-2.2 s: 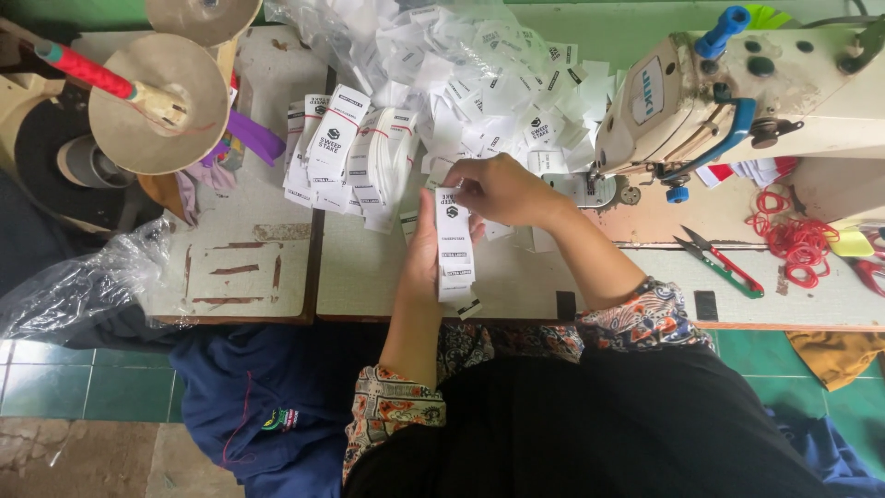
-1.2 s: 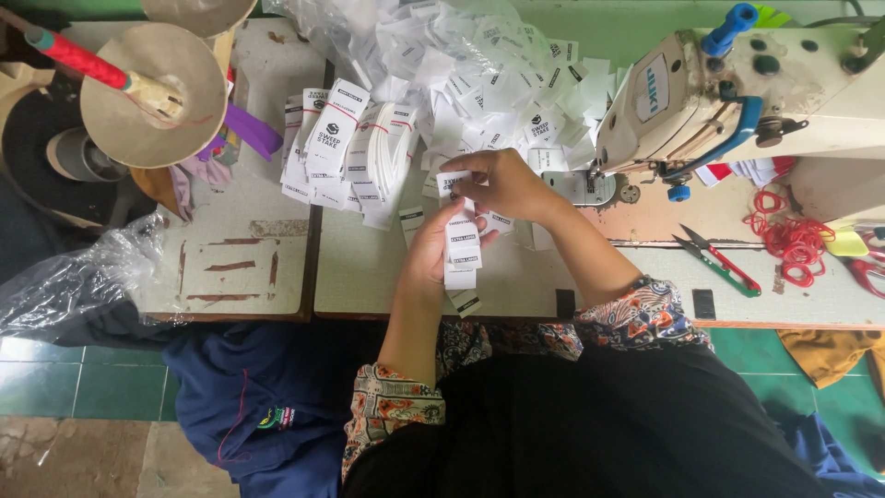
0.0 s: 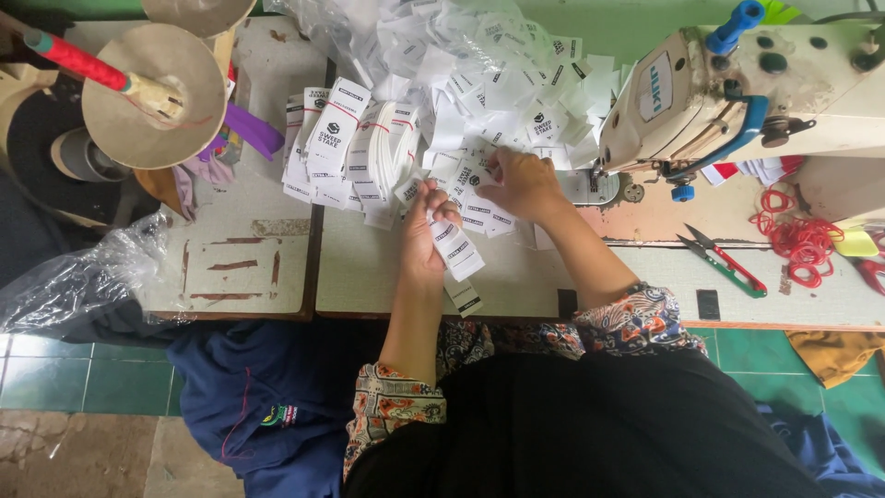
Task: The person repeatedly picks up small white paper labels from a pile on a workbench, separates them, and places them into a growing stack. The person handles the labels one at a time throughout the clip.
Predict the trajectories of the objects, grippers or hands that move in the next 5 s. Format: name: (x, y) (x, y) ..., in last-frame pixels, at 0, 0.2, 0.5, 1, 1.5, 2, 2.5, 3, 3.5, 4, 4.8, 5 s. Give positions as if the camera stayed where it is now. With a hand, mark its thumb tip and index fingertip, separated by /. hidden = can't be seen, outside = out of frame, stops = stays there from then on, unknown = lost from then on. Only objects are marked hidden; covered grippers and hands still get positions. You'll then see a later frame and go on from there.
white printed label: (472, 190) (474, 188) (482, 175) (445, 217) hidden hidden hidden hidden hidden hidden hidden hidden
white printed label: hidden hidden hidden hidden (481, 177) (481, 177) (481, 177) (486, 184) (501, 189) (494, 193) (440, 218) (440, 219)
left hand: (419, 189)/(431, 187) (425, 186)/(440, 186) (429, 181)/(442, 181) (408, 188)/(447, 171) (415, 184)/(429, 174) (419, 183)/(429, 180) (422, 183)/(432, 178) (424, 183)/(432, 180) (418, 184)/(427, 180) (419, 183)/(428, 180) (410, 180)/(439, 173) (399, 185)/(440, 174)
right hand: (483, 191)/(492, 172) (486, 188)/(487, 178) (480, 175)/(482, 143) (441, 206)/(452, 173) (498, 227)/(491, 207) (462, 195)/(508, 177) (478, 191)/(503, 187) (490, 203)/(494, 204) (498, 195)/(518, 190) (493, 199)/(512, 184) (433, 201)/(441, 180) (432, 203)/(441, 178)

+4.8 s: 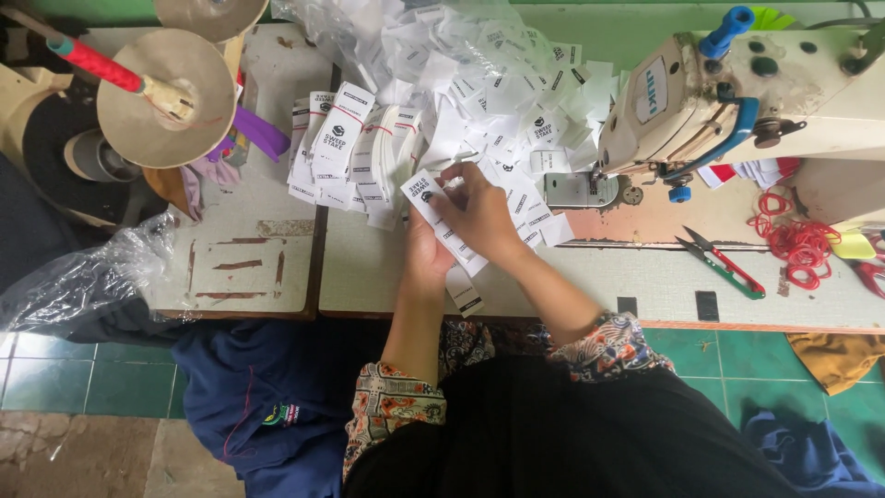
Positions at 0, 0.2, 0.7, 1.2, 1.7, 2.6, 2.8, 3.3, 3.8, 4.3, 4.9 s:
white printed label: hidden hidden (494, 191) (494, 191) (496, 191) (453, 199) (453, 226) hidden hidden hidden hidden
left hand: (413, 183)/(441, 176) (402, 188)/(442, 177) (437, 188)/(439, 178) (436, 188)/(439, 179) (425, 186)/(439, 186) (401, 180)/(450, 163) (425, 181)/(450, 171) (427, 185)/(437, 178) (422, 186)/(439, 178) (453, 189)/(463, 188) (446, 185)/(462, 188)
right hand: (436, 203)/(444, 183) (435, 205)/(444, 181) (524, 181)/(523, 172) (507, 198)/(514, 187) (501, 201)/(506, 185) (455, 194)/(457, 174) (443, 210)/(446, 186) (529, 192)/(533, 185) (523, 203)/(530, 196) (521, 184)/(523, 184) (507, 177)/(504, 159)

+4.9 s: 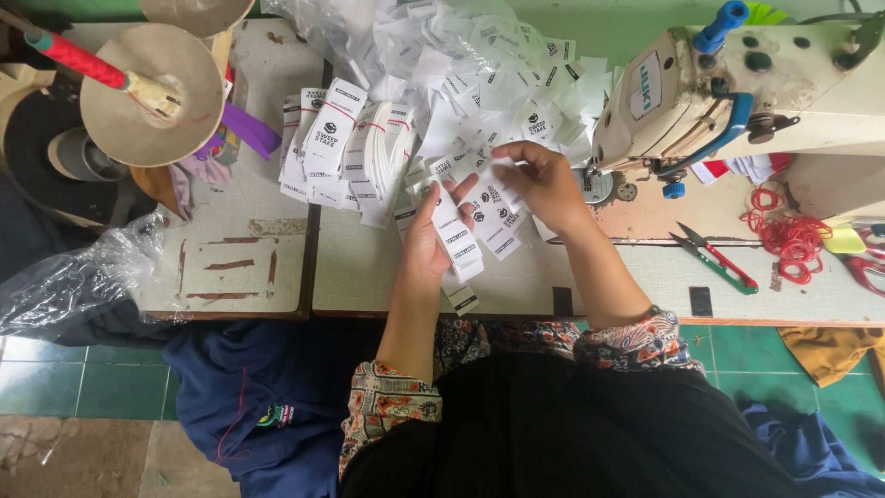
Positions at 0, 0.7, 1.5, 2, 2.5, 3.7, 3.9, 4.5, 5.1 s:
white printed label: (506, 187) (451, 230) hidden hidden hidden hidden hidden hidden hidden
white printed label: hidden hidden (491, 213) (493, 214) (442, 211) hidden hidden hidden hidden
white printed label: hidden hidden hidden hidden hidden (482, 210) (481, 188) (451, 225) hidden
left hand: (436, 184)/(452, 187) (429, 183)/(442, 181) (423, 196)/(417, 181) (429, 195)/(424, 182) (394, 176)/(434, 168) (404, 185)/(422, 184) (398, 188)/(422, 186) (431, 185)/(437, 181) (456, 204)/(460, 203)
right hand: (496, 176)/(494, 158) (451, 230)/(444, 210) (483, 227)/(504, 215) (491, 219)/(497, 198) (427, 207)/(441, 167) (482, 216)/(484, 204) (482, 195)/(486, 175) (440, 219)/(444, 173) (406, 187)/(420, 202)

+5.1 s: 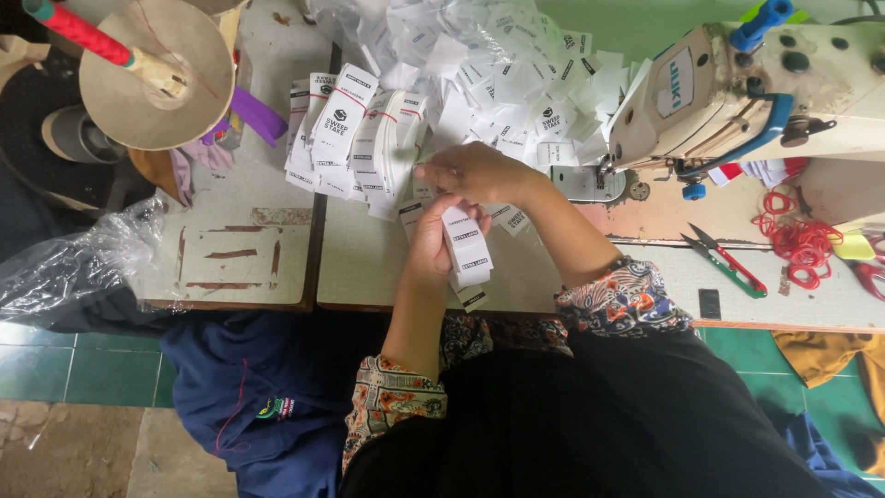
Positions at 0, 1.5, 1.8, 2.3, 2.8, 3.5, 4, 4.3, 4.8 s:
stack of white printed labels: (465, 242) (454, 232) (456, 234) (451, 228) (457, 231) (459, 230) (458, 235) (458, 236) (462, 242)
white printed label: hidden (488, 166) (480, 171) (446, 218) (465, 229) hidden hidden hidden hidden
white printed label: hidden hidden hidden hidden hidden (498, 189) (489, 189) (495, 187) (460, 234)
left hand: (462, 199)/(465, 198) (426, 179)/(434, 173) (425, 180)/(436, 176) (394, 181)/(444, 170) (441, 186)/(443, 174) (430, 182)/(437, 176) (433, 188)/(437, 180) (432, 184)/(438, 181) (414, 178)/(469, 174)
right hand: (416, 181)/(428, 196) (476, 184)/(496, 185) (481, 173)/(491, 175) (456, 212)/(462, 169) (462, 210)/(467, 166) (522, 181)/(506, 167) (513, 188)/(490, 182) (511, 181)/(503, 182) (455, 192)/(437, 188)

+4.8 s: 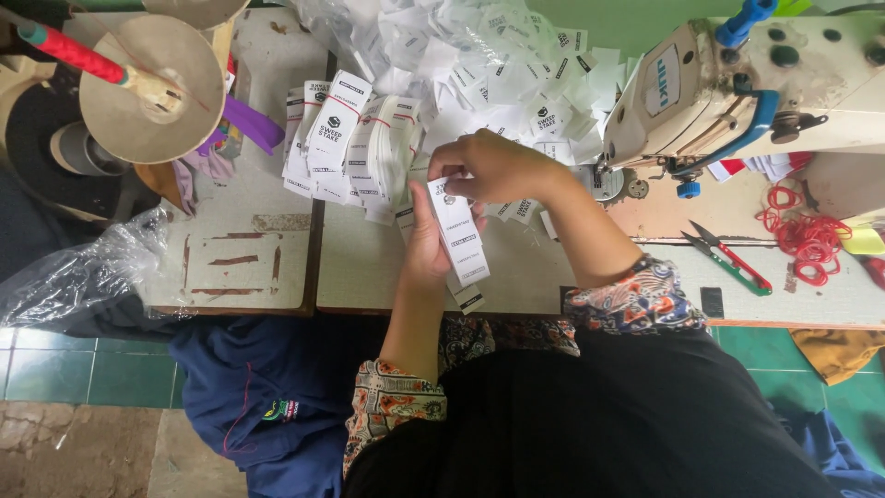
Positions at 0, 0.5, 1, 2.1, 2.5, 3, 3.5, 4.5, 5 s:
stack of white printed labels: (460, 238) (452, 231) (450, 232) (461, 237) (462, 237) (463, 239) (450, 209) (455, 222) (459, 232)
white printed label: hidden (472, 169) (470, 172) (460, 230) (460, 228) hidden hidden hidden hidden
left hand: (411, 175)/(467, 169) (414, 178)/(439, 176) (418, 177)/(440, 183) (435, 182)/(474, 186) (458, 188)/(472, 189) (453, 186)/(464, 188) (419, 175)/(438, 161) (414, 171)/(440, 158) (444, 179)/(458, 170)
right hand: (449, 187)/(432, 184) (481, 147)/(464, 144) (485, 166)/(464, 159) (472, 192)/(425, 190) (438, 151)/(429, 147) (420, 157)/(425, 161) (435, 230)/(449, 164) (456, 219)/(448, 199) (543, 181)/(539, 154)

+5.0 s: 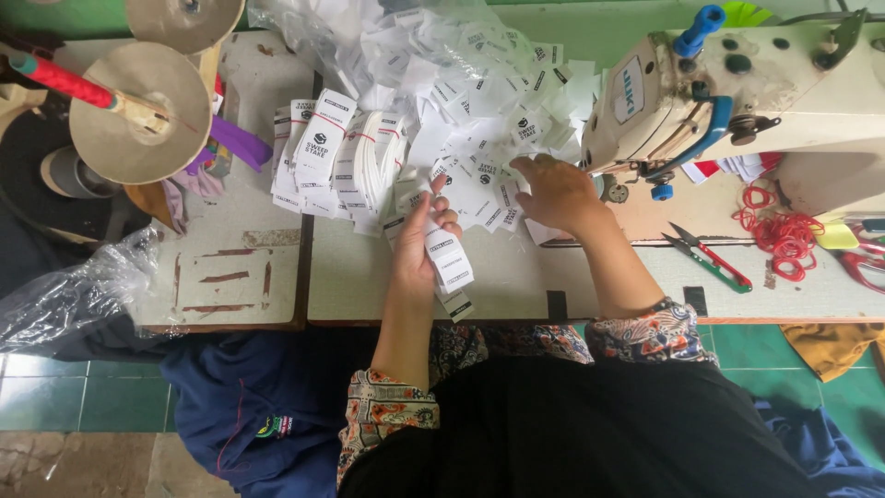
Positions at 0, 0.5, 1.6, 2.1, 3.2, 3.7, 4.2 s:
stack of white printed labels: (442, 246) (442, 243) (438, 231) (433, 230) (436, 239) stops
white printed label: (480, 190) (474, 192) (436, 228) hidden hidden hidden hidden
white printed label: hidden hidden hidden (453, 184) (446, 193) (430, 201) (422, 230)
left hand: (426, 196)/(440, 186) (442, 205)/(441, 179) (385, 179)/(437, 170) (395, 180)/(407, 178) (399, 191)/(403, 178) (381, 194)/(401, 177) (380, 192)/(400, 179)
right hand: (522, 194)/(517, 168) (471, 212)/(480, 209) (426, 203)/(427, 173) (503, 170)/(503, 166) (463, 208)/(466, 179) (428, 195)/(419, 179) (421, 236)/(420, 218)

